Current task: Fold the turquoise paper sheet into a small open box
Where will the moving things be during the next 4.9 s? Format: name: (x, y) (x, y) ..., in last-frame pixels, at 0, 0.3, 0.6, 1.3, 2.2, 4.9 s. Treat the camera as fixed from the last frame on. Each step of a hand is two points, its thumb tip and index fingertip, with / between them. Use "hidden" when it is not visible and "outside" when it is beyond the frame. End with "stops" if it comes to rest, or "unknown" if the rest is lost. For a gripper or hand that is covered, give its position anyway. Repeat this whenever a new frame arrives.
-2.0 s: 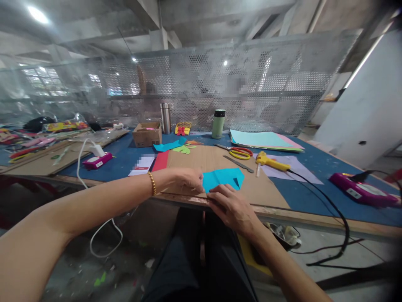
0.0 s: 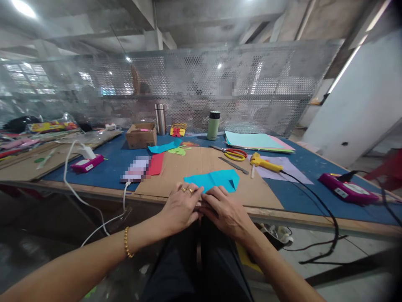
turquoise paper sheet: (212, 181) (211, 183) (211, 183) (209, 186) (208, 184) (209, 153)
left hand: (200, 212)/(204, 190) (203, 214)/(205, 189) (203, 214)/(203, 187) (200, 214)/(197, 186) (201, 212)/(198, 188) (200, 145)/(196, 142)
right hand: (202, 207)/(201, 204) (219, 199)/(215, 190) (223, 200)/(224, 183) (215, 211)/(222, 187) (218, 215)/(223, 188) (220, 147)/(226, 155)

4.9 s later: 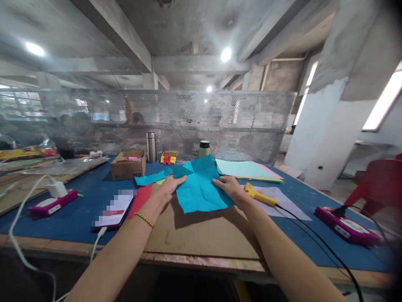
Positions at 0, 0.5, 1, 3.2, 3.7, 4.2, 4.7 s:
turquoise paper sheet: (200, 186) (198, 186) (200, 181) (200, 198) (198, 207) (203, 210) (205, 208)
right hand: (211, 180)/(218, 188) (215, 177)/(222, 185) (219, 172)/(225, 183) (216, 181)/(220, 181) (192, 206)/(184, 201) (201, 204)/(187, 205) (207, 202)/(192, 201)

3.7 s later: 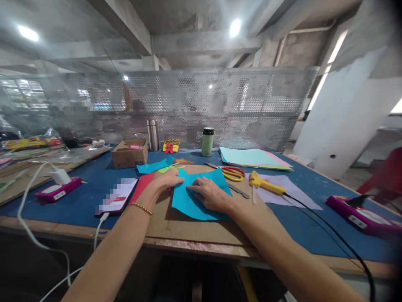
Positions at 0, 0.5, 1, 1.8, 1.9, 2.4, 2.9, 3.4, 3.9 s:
turquoise paper sheet: (201, 195) (206, 198) (209, 197) (201, 197) (204, 197) (210, 198) stops
left hand: (185, 185)/(179, 181) (192, 169)/(187, 180) (189, 187)/(187, 190) (188, 172)/(185, 178) (192, 173)/(189, 178) (192, 180)/(199, 180) (187, 186)/(193, 189) (191, 197)/(191, 194) (193, 207)/(191, 197)
right hand: (194, 194)/(186, 189) (204, 193)/(190, 193) (210, 190)/(195, 190) (201, 191)/(188, 189) (202, 191)/(190, 191) (206, 192)/(197, 197) (209, 189)/(203, 193) (200, 187)/(207, 191) (201, 192)/(206, 193)

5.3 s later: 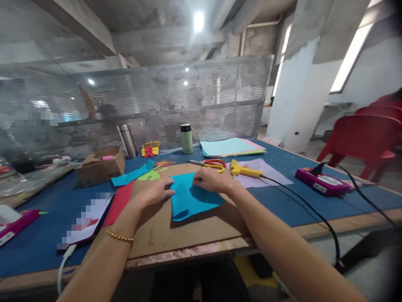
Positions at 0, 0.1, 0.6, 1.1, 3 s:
right hand: (196, 182)/(198, 187) (196, 184)/(194, 190) (196, 186)/(187, 189) (195, 187)/(183, 191) (201, 180)/(191, 184)

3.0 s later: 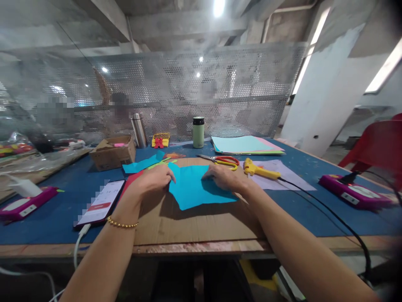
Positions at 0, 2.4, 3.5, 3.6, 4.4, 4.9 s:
turquoise paper sheet: (197, 185) (200, 192) (204, 193) stops
right hand: (214, 177)/(202, 179) (194, 182)/(194, 186) (201, 179)/(195, 184) (201, 179)/(195, 184) (244, 148)/(233, 148) (257, 173)/(262, 175)

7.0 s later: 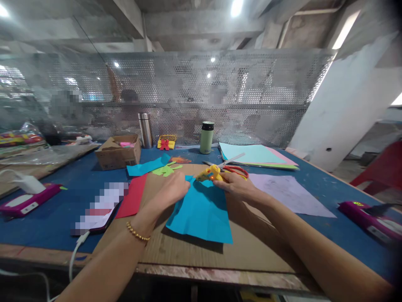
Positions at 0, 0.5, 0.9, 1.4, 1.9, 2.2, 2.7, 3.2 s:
yellow hot glue gun: (214, 173) (214, 172) (215, 171) (215, 171) (215, 172) (220, 166) stops
left hand: (183, 183)/(184, 187) (183, 183)/(184, 185) (183, 183)/(184, 186) (184, 183)/(184, 188) (184, 183)/(185, 187) (185, 183)/(185, 188) (192, 182)/(188, 188) (200, 186)/(193, 190)
right hand: (214, 181)/(214, 182) (215, 180)/(217, 184) (215, 179)/(216, 182) (215, 179)/(217, 181) (215, 179)/(218, 183) (218, 174)/(224, 179) stops

